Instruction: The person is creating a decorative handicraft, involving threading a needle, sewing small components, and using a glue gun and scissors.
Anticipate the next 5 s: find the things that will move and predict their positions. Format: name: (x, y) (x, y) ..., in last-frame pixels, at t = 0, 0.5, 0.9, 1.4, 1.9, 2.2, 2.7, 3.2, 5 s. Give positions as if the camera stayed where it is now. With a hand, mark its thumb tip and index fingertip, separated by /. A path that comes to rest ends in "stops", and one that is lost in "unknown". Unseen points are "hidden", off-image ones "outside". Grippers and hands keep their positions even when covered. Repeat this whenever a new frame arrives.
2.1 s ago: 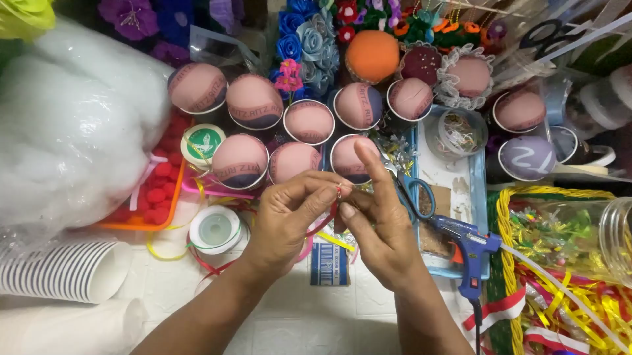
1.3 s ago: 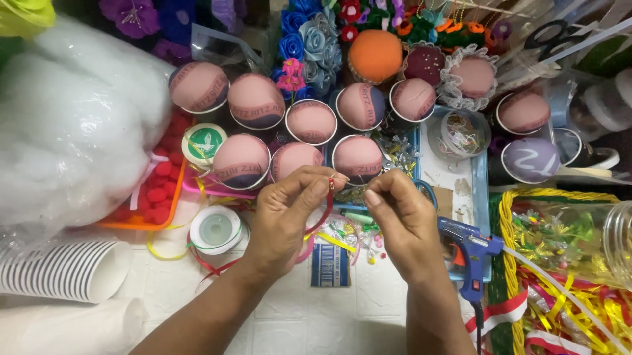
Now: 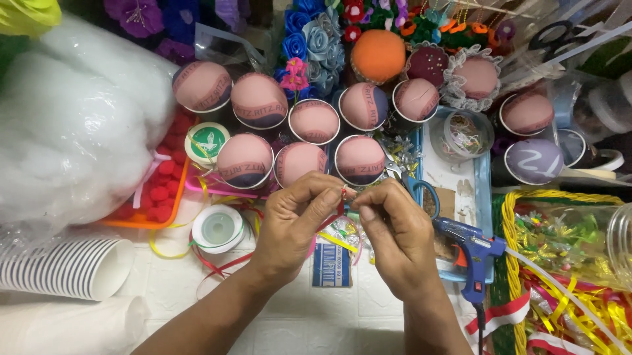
thin red ribbon: (330, 219) (233, 262) (233, 261) (230, 263) (231, 261) (231, 266) (235, 264) (231, 265) (296, 250)
tiny red ribbon rosette: (344, 193) (340, 190) (342, 192) (341, 195) (345, 193) (355, 201) (358, 212) (365, 235) (341, 217)
sewing needle with white thread: (352, 201) (344, 191) (344, 192) (343, 192) (345, 188) (355, 190) (361, 195) (413, 210) (618, 197)
left hand: (337, 193)/(349, 197) (333, 188)/(346, 187) (332, 190)/(345, 189) (332, 192)/(344, 192) (338, 194)/(346, 188) (351, 205)/(355, 199) (356, 213)/(364, 212) (364, 235)/(369, 243) (335, 217)/(339, 230)
right hand: (364, 206)/(355, 209) (360, 198)/(349, 208) (357, 199)/(350, 210) (352, 203)/(345, 217) (351, 202)/(349, 205) (364, 203)/(371, 192) (363, 199)/(359, 207) (443, 183)/(431, 192) (624, 189)/(599, 183)

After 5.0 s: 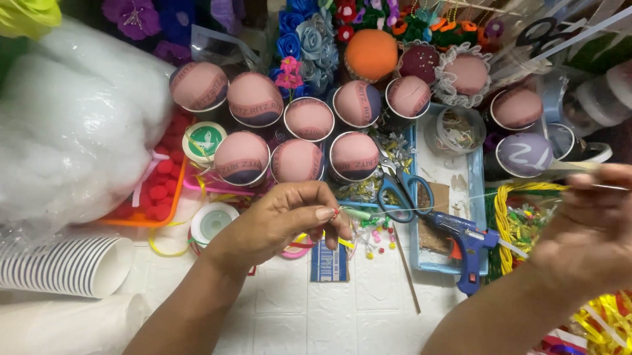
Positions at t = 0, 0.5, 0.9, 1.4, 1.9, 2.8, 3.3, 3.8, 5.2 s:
thin red ribbon: (294, 245) (251, 266) (254, 262) (252, 262) (252, 263) (250, 266) (246, 276) (205, 272) (227, 267)
tiny red ribbon rosette: (338, 211) (335, 211) (334, 203) (333, 199) (337, 201) (338, 198) (338, 209) (326, 262) (313, 260)
sewing needle with white thread: (604, 186) (346, 196) (343, 197) (342, 197) (349, 194) (447, 184) hidden hidden hidden
left hand: (332, 211)/(336, 224) (329, 211)/(337, 217) (328, 205)/(337, 209) (328, 199)/(335, 206) (333, 198)/(339, 206) (332, 197)/(340, 201) (332, 206)/(341, 207) (320, 258)/(328, 261) (306, 258)/(313, 264)
right hand: (610, 178)/(587, 173) (356, 195)/(344, 187) (353, 202)/(341, 194) (354, 203)/(341, 191) (359, 197)/(349, 160) (520, 177)/(506, 164) unknown

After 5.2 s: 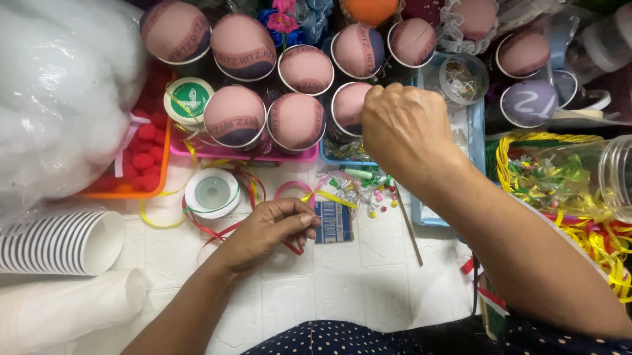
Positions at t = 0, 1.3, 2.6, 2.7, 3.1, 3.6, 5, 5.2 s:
blue-handled scissors: hidden (443, 136) (369, 265) (369, 264) (371, 262) (396, 264) stops
tiny red ribbon rosette: (316, 220) (319, 218) (343, 211) (344, 211) (342, 209) (354, 205) (371, 222) (373, 223)
left hand: (310, 218)/(316, 224) (312, 217)/(321, 220) (339, 217)/(342, 216) (339, 216)/(342, 216) (337, 214)/(340, 214) (346, 209)/(354, 206) (369, 223)/(366, 233) (372, 223)/(373, 232)
right hand: (381, 113)/(386, 114) (462, 154)/(482, 156) (379, 296)/(370, 305) (377, 296)/(371, 305) (376, 293)/(381, 300) (396, 294)/(396, 291) (417, 290)/(408, 292) (420, 291)/(406, 296)

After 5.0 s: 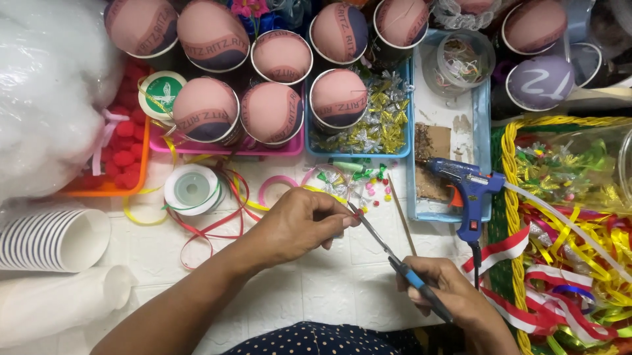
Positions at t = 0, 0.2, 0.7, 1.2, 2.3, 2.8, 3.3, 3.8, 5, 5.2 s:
blue-handled scissors: (396, 261) (395, 263) (394, 262) (396, 264) (403, 250) (398, 254) (401, 250) (406, 240) (426, 132) (405, 117)
thin red ribbon: (217, 226) (217, 226) (217, 226) (217, 226) (217, 226) (217, 226) (217, 226) (217, 226) (285, 223) (288, 222)
tiny red ribbon rosette: (355, 220) (357, 221) (357, 225) (361, 225) (377, 198) (378, 198) (379, 199) (380, 194) hidden hidden
left hand: (353, 222)/(351, 232) (355, 221)/(358, 231) (355, 225)/(359, 235) (359, 226)/(362, 236) (376, 202)/(374, 212) (376, 202)/(383, 206) (378, 204)/(385, 209) (365, 199)/(385, 191) (288, 209)/(304, 176) (294, 213)/(303, 178)
right hand: (409, 291)/(402, 293) (410, 294)/(398, 298) (412, 292)/(400, 297) (415, 292)/(401, 299) (421, 274)/(403, 291) (414, 277)/(392, 289) (411, 273)/(402, 287) (417, 260)/(395, 277) (425, 157)/(452, 166) (407, 139)/(432, 140)

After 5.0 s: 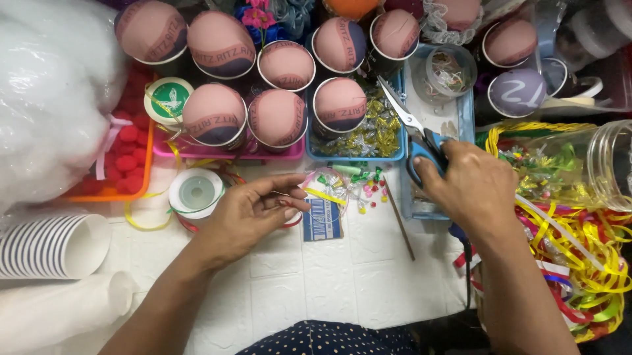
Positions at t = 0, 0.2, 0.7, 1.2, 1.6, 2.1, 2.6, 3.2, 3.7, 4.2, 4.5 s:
blue-handled scissors: (419, 136) (399, 122) (391, 115) stops
thin red ribbon: (286, 225) (289, 224) (287, 228) (285, 232) (285, 234) (285, 225) (217, 229) stops
sewing needle with white thread: (357, 98) (357, 98) (357, 98) (357, 98) (357, 98) (375, 102) (352, 146) (378, 167) (320, 171) (316, 167) (356, 214)
left hand: (293, 210)/(307, 178) (299, 213)/(306, 180) (302, 205)/(308, 196) (304, 201)/(308, 193) (303, 201)/(307, 191) (296, 195)/(295, 170) (322, 179)/(325, 159) (377, 240)/(389, 259) (326, 184)/(336, 202) (322, 171)/(345, 176) (336, 229)/(349, 203)
right hand: (419, 159)/(443, 168) (401, 143)/(424, 143) (404, 131)/(415, 122) (414, 346)/outside outside/(388, 338) (388, 119)/(384, 112) (357, 144)/(357, 146) (389, 120)/(374, 130) (421, 203)/(407, 186) (356, 233)/(349, 246) (376, 220)/(361, 227)

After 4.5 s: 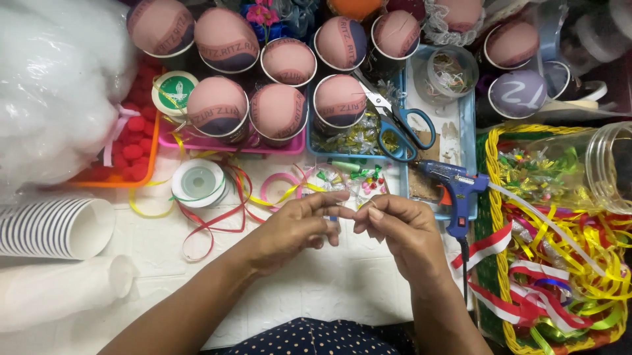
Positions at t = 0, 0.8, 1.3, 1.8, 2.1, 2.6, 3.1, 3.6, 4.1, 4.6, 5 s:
sewing needle with white thread: (354, 209) (357, 214) (348, 207) (357, 205) (360, 201) (352, 201) (350, 190) stops
left hand: (333, 221)/(347, 198) (367, 221)/(372, 219) (348, 209)/(362, 212) (348, 199)/(355, 199) (363, 210)/(361, 212) (355, 200)/(355, 204) (354, 196)/(354, 196) stops
right hand: (372, 213)/(357, 220) (363, 213)/(347, 210) (359, 226)/(356, 218) (370, 232)/(362, 232) (373, 206)/(370, 201) (357, 215)/(356, 227) (363, 195)/(357, 211) (361, 205)/(360, 209) (362, 197)/(359, 206) (360, 198)/(368, 199) (359, 197)/(355, 189)

